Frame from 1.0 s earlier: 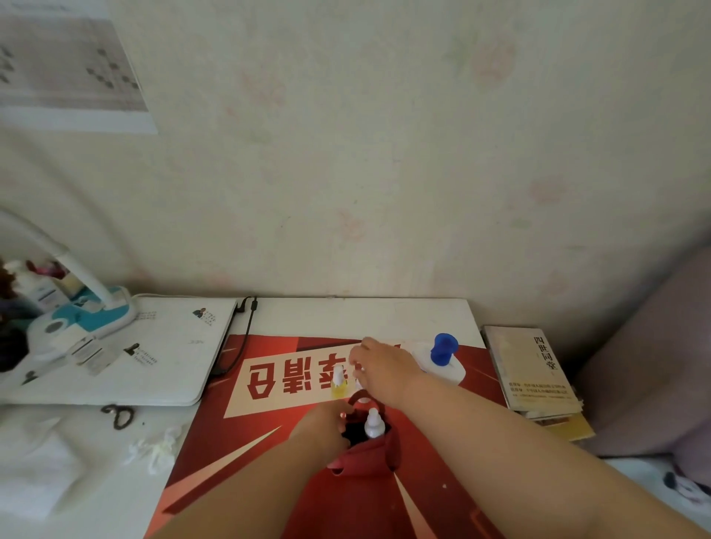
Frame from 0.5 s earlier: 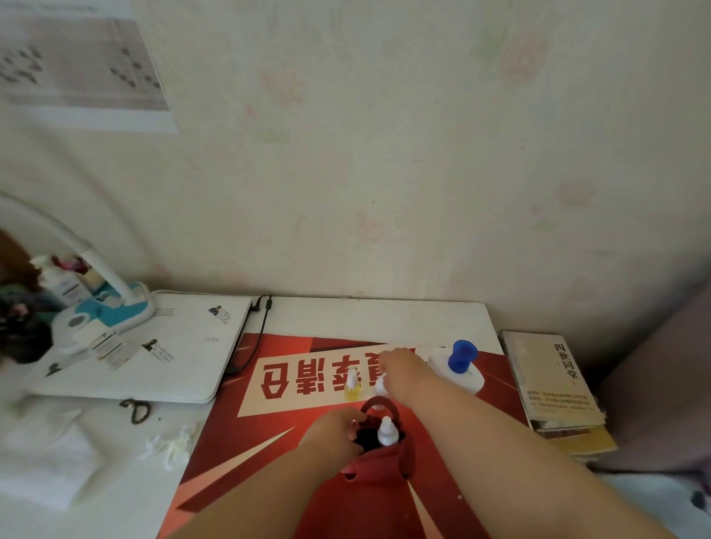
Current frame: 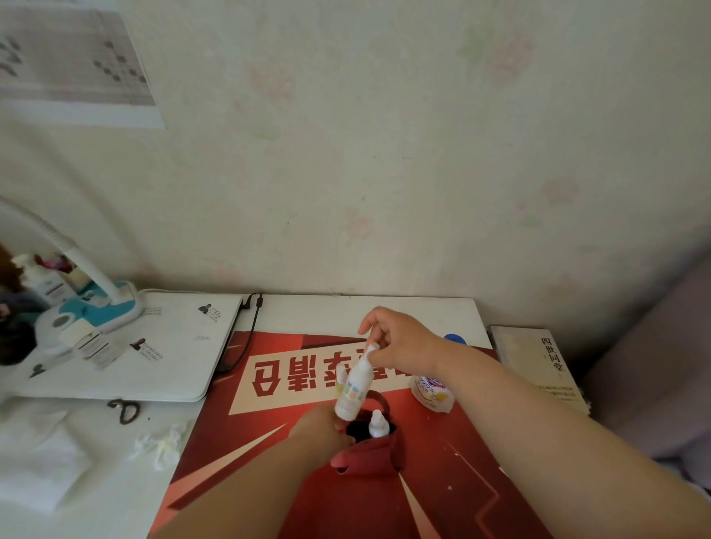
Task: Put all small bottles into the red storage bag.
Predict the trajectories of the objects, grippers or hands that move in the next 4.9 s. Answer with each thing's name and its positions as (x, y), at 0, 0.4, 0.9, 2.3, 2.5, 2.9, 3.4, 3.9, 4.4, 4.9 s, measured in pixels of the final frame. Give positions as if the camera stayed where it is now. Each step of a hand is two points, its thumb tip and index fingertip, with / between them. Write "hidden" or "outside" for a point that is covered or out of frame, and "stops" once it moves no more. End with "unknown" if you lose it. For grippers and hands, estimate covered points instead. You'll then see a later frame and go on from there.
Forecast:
small white bottle: (355, 386) (362, 411) (362, 428) (380, 431) stops
small yellow bottle with white cap: (341, 381) (341, 381) (341, 381) (340, 381) (345, 380) (349, 358) (359, 409) (354, 421) (360, 423) (358, 429)
left hand: (352, 436)/(354, 415) (355, 437)/(357, 412) (353, 439)/(356, 414) (342, 430)/(363, 425) (341, 426)/(360, 419) (349, 421)/(351, 428) (345, 432)/(344, 433) (360, 465)/(353, 429) (361, 443)/(354, 418) (357, 450)/(353, 426)
right hand: (368, 355)/(357, 335) (364, 382)/(344, 374) (375, 420)/(352, 404) (352, 371)/(335, 363) (356, 372)/(344, 365) (359, 342)/(351, 339) (364, 380)/(351, 378) (348, 417)/(343, 414) (356, 412)/(350, 408) (358, 425)/(352, 428)

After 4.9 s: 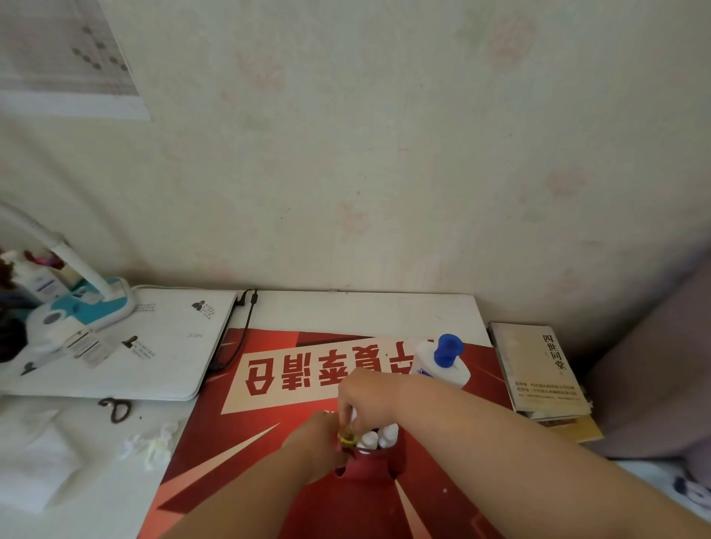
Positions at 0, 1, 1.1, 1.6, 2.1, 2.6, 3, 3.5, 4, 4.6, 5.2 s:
small yellow bottle with white cap: (348, 435) (358, 428) (359, 428) (356, 435) (359, 430) (366, 423) (365, 426) (361, 428) (364, 429) (364, 437) (341, 424)
red storage bag: (372, 458) (378, 459) (377, 457) (377, 463) (378, 460) (376, 458) (373, 461) (369, 465) (371, 472) (368, 479) (357, 455)
left hand: (349, 453)/(346, 428) (350, 445)/(354, 425) (350, 448)/(354, 426) (347, 446)/(350, 429) (346, 440)/(350, 431) (346, 430)/(350, 435) (345, 430)/(344, 435) (345, 425)/(344, 435) (341, 421)/(344, 430) (340, 424)/(343, 430) (327, 420)/(330, 430)
right hand: (350, 428)/(345, 430) (365, 412)/(349, 412) (369, 412)/(351, 413) (350, 431)/(355, 427) (362, 412)/(349, 399) (372, 407)/(354, 404) (384, 411)/(355, 402) (372, 413)/(350, 405) (377, 413)/(353, 407) (382, 427)/(352, 421) (356, 413)/(346, 416)

